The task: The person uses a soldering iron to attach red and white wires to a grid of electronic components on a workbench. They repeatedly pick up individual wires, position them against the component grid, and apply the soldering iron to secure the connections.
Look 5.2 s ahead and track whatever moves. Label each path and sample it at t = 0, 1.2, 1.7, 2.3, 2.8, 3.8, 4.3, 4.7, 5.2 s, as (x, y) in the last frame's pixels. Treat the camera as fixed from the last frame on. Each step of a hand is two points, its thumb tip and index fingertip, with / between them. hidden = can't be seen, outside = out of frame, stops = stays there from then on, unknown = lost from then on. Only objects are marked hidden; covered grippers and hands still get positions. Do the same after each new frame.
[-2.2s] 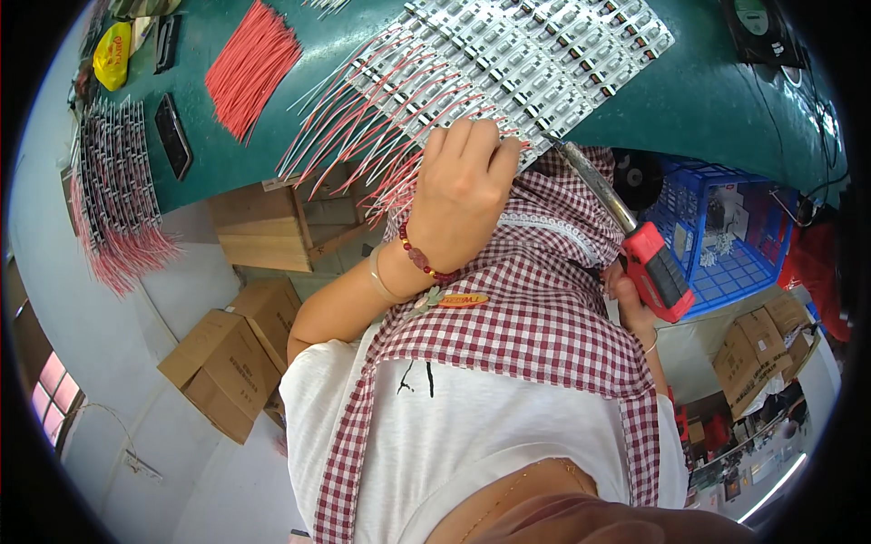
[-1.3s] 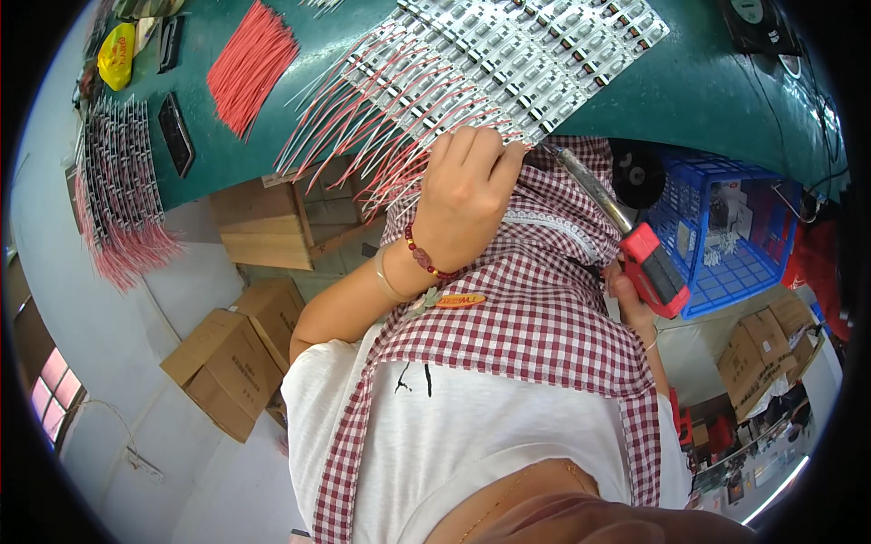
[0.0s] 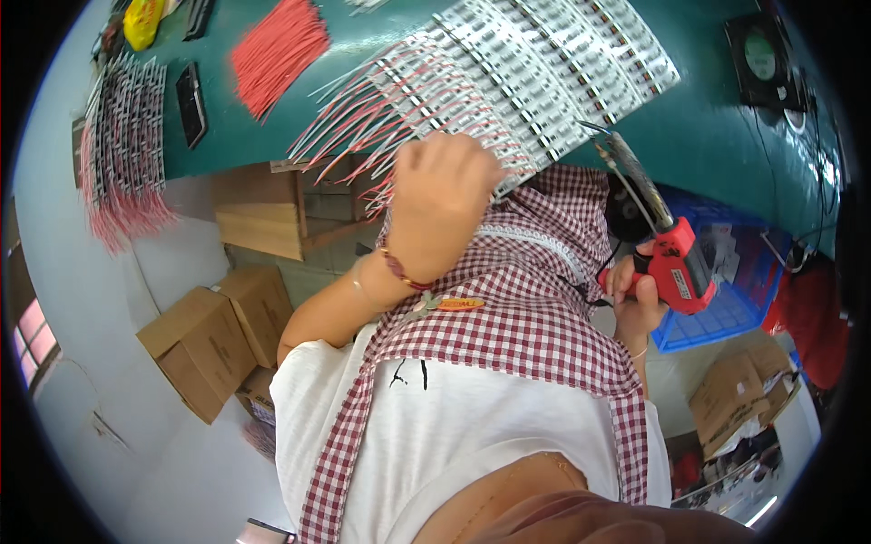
red soldering gun: (671, 245) (735, 124) (720, 139) (748, 166) (734, 151) (602, 97) (584, 109) (599, 106) (600, 129)
white circuit board panel: (524, 84) (519, 76) (470, 100) stops
small bunch of white wires: hidden hidden hidden hidden outside (356, 76) (361, 82) stops
left hand: (481, 163)/(480, 161) (498, 221)/(497, 154) (437, 123)/(437, 66) outside outside (412, 66)/(433, 39) (419, 67)/(437, 40) (419, 66)/(437, 41) (428, 76)/(445, 51)
right hand: (652, 280)/(642, 242) (735, 141)/(710, 116) (721, 164)/(688, 137) (745, 189)/(720, 161) (734, 180)/(705, 151) (583, 141)/(576, 129) (558, 162)/(574, 156) (568, 163)/(583, 157) (574, 183)/(582, 181)

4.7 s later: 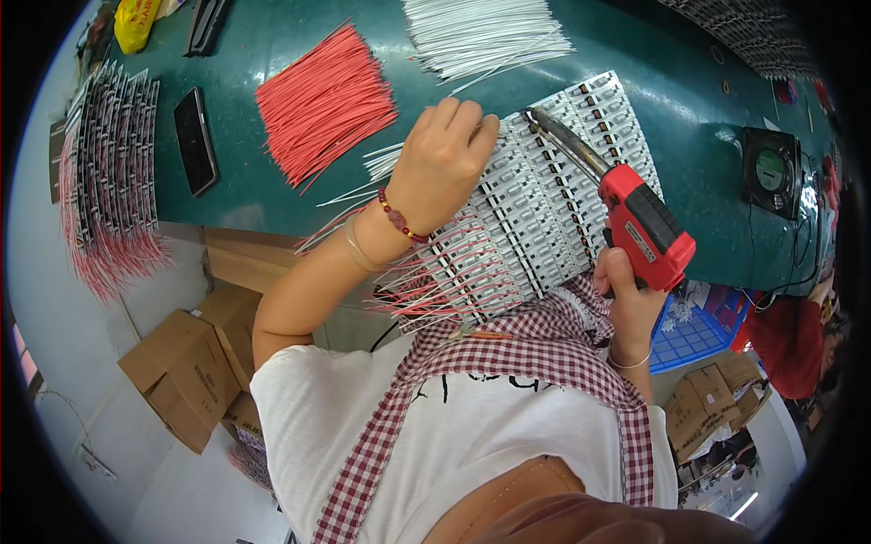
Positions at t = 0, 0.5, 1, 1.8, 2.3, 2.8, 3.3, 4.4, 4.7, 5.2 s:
red soldering gun: (629, 204) (624, 218) (618, 221) (626, 236) (622, 241) (646, 254) (620, 251) (614, 253) (634, 261) (621, 265)
small bunch of white wires: (415, 151) (420, 153) (423, 158) (434, 168) (433, 169) (429, 170) (439, 180) (440, 182) (438, 183) (444, 189)
left hand: (475, 142)/(496, 120) (483, 155)/(504, 133) (485, 155)/(506, 133) (496, 170)/(517, 145) (496, 172)/(517, 147) (494, 169)/(513, 146) (499, 180)/(524, 158) (503, 185)/(522, 159) (504, 185)/(520, 158) (509, 195)/(528, 170)
right hand: (600, 251)/(609, 243) (599, 263)/(604, 259) (591, 267)/(603, 253) (607, 273)/(607, 259) (590, 286)/(598, 272) (619, 290)/(622, 253) (598, 289)/(603, 268) (586, 296)/(591, 276) (604, 297)/(614, 262) (593, 302)/(594, 284)

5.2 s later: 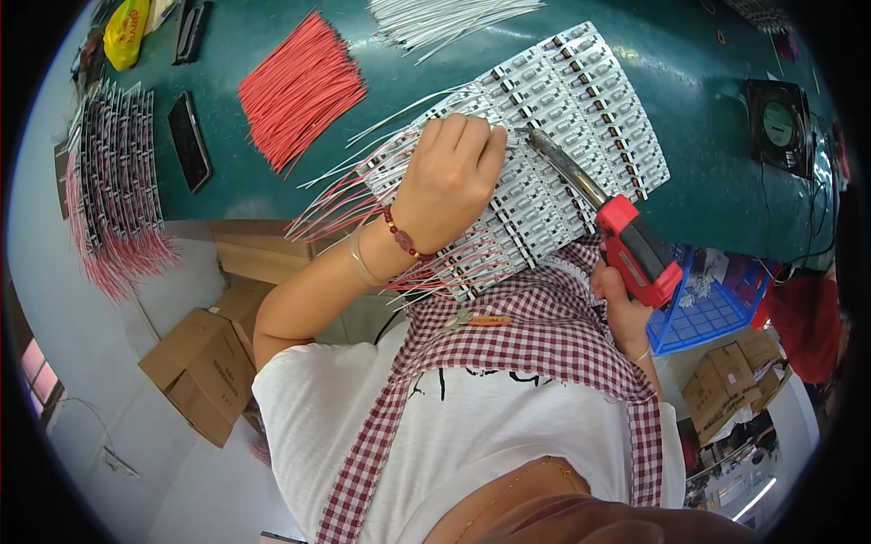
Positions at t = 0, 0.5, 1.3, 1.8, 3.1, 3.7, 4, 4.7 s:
red soldering gun: (623, 231) (623, 233) (618, 230) (632, 236) (631, 252) (628, 253) (631, 255) (628, 260)
small bunch of white wires: (418, 159) (420, 161) (420, 160) (417, 163) (521, 154) (525, 153) (525, 163) (531, 164)
left hand: (487, 159)/(503, 131) (489, 160)/(504, 130) (487, 159)/(502, 132) (487, 156)/(500, 133) (499, 178)/(517, 152) (502, 179)/(522, 156) (503, 176)/(520, 154) (506, 190)/(525, 165)
right hand: (594, 273)/(595, 254) (592, 276)/(593, 257) (587, 275)/(590, 254) (600, 276)/(602, 257) (602, 289)/(600, 272) (596, 292)/(596, 273) (599, 289)/(603, 265) (599, 296)/(595, 288)

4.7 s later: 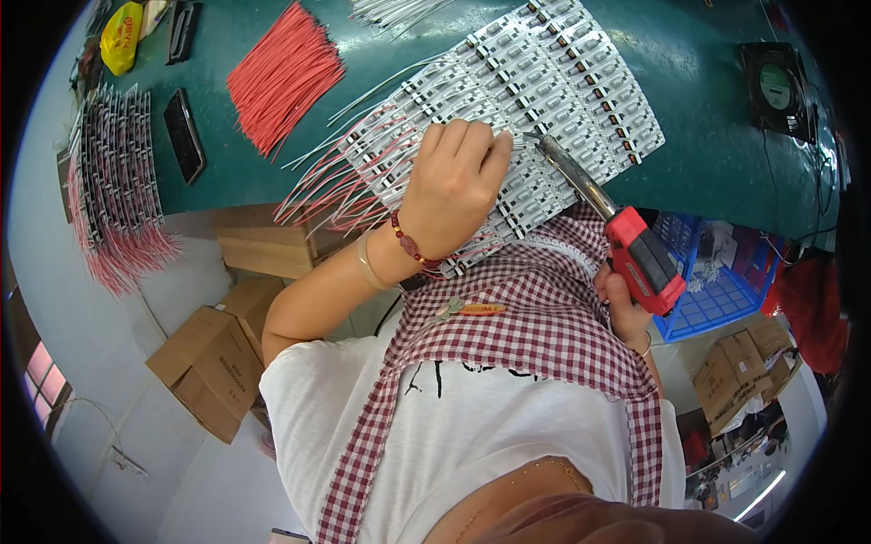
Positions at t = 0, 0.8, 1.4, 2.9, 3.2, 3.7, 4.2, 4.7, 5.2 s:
red soldering gun: (630, 239) (620, 233) (644, 242) (623, 253) (635, 257) (618, 250) (636, 258) (622, 257) (632, 263)
small bunch of white wires: (516, 136) (511, 135) (508, 142) (521, 155) (519, 156) (520, 151) (519, 157) stops
left hand: (491, 165)/(508, 137) (489, 158)/(504, 135) (484, 153)/(497, 136) (490, 177)/(513, 157) (490, 175)/(511, 156) (491, 175)/(511, 155) (493, 173)/(510, 153) (498, 180)/(521, 161) (499, 179)/(518, 158)

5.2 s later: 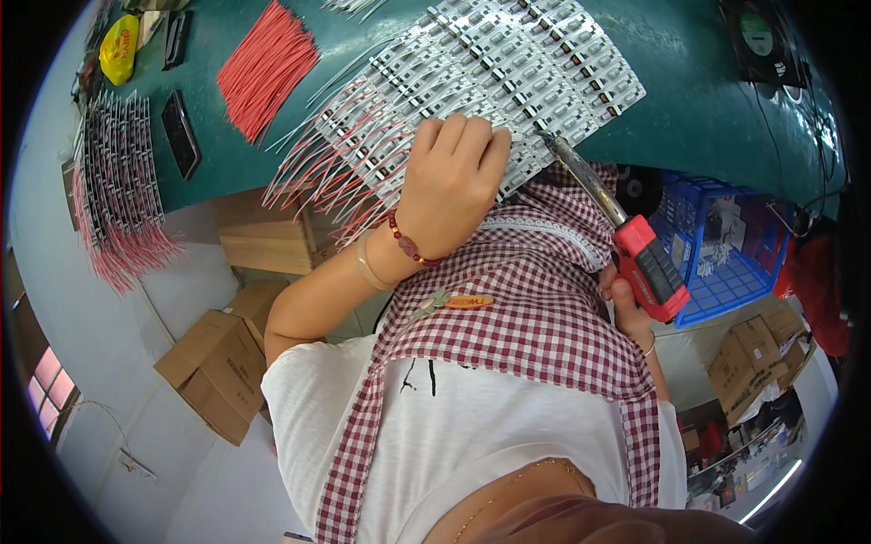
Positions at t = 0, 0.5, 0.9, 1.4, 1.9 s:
small bunch of white wires: (514, 136) (524, 144) (520, 145) (530, 153) hidden
left hand: (489, 157)/(507, 135) (497, 167)/(518, 146) (495, 166)/(514, 144) (503, 172)/(524, 154) (497, 169)/(503, 160)

